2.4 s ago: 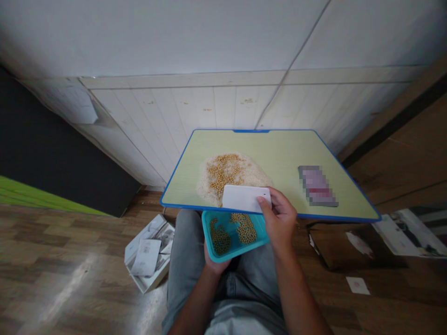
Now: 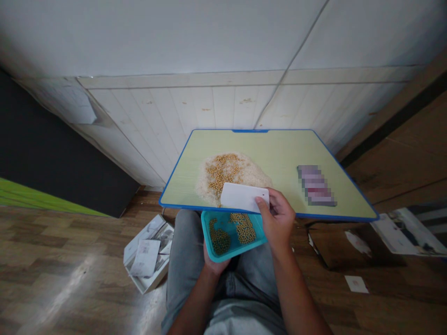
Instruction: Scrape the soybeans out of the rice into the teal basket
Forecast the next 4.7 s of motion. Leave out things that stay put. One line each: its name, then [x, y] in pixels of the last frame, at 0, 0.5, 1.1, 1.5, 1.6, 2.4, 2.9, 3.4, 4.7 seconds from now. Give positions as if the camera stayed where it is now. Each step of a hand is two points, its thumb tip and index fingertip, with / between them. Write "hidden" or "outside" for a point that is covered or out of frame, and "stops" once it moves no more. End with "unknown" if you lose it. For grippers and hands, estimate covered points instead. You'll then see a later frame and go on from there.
white plastic scraper: [244, 197] [244, 196] [241, 195] [241, 198] [241, 198] [238, 201] [252, 192] [262, 185] [260, 159]
right hand: [255, 196]/[257, 193] [256, 195]/[258, 191] [252, 196]/[254, 192] [251, 197]/[253, 193] [251, 197]/[253, 193] [248, 200]/[249, 196] [264, 193]/[268, 192] [271, 189]/[278, 189] [268, 159]/[273, 154]

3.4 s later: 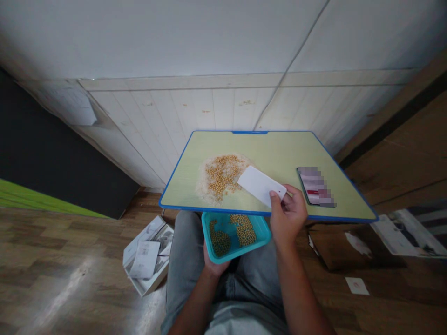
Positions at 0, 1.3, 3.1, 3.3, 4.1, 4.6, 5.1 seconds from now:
white plastic scraper: [262, 186] [260, 161] [260, 162] [259, 163] [255, 161] [252, 163] [249, 166]
right hand: [271, 190]/[278, 190] [268, 160]/[273, 155] [262, 163]/[275, 150] [265, 165]/[274, 152] [262, 165]/[268, 149] [258, 166]/[262, 151] [259, 168]/[259, 154]

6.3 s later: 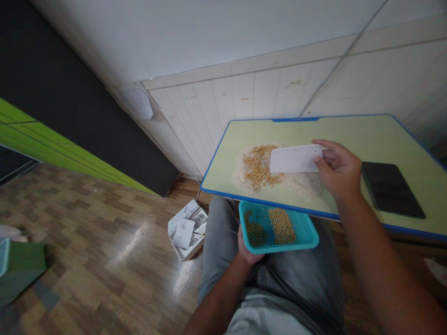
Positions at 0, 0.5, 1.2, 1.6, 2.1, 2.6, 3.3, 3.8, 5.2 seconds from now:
white plastic scraper: [296, 159] [295, 162] [293, 156] [287, 137] [273, 155] [278, 154] [276, 157] [271, 159] [278, 166]
right hand: [307, 158]/[308, 145] [307, 158]/[308, 145] [304, 157]/[308, 143] [296, 136]/[302, 122] [283, 151]/[283, 141] [288, 149]/[287, 138] [287, 152]/[284, 140] [281, 156]/[279, 143] [286, 159]/[281, 146]

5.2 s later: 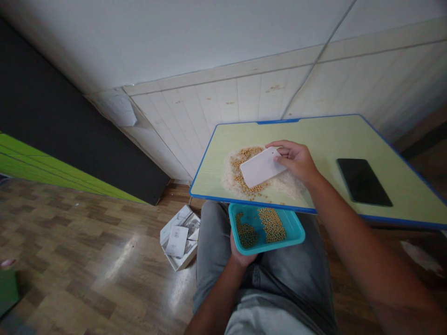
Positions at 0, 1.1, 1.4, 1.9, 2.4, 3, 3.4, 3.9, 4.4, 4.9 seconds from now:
white plastic scraper: [263, 167] [265, 169] [265, 169] [266, 171] [268, 172] [267, 171] [268, 171] [267, 170] [297, 173] [309, 195]
right hand: [270, 160]/[265, 148] [270, 162]/[266, 148] [272, 160]/[266, 148] [272, 162]/[266, 151] [274, 161]/[266, 151] [275, 160]/[267, 150] [274, 160]/[268, 150] [274, 160]/[267, 149] [311, 169]/[318, 159] [326, 195]/[335, 186]

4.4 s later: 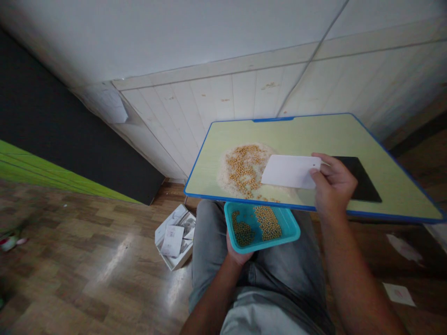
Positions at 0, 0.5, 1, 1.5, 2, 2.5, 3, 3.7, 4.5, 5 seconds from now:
white plastic scraper: [291, 171] [304, 193] [301, 191] [297, 191] [294, 191] [291, 194] [286, 194] [293, 189] stops
right hand: [305, 167]/[312, 157] [320, 192]/[328, 184] [318, 191]/[325, 181] [315, 190]/[321, 182] [312, 191]/[316, 182] [309, 192]/[313, 184] [302, 195]/[304, 184] [309, 191]/[313, 183] [306, 192]/[308, 184] [307, 191]/[309, 182]

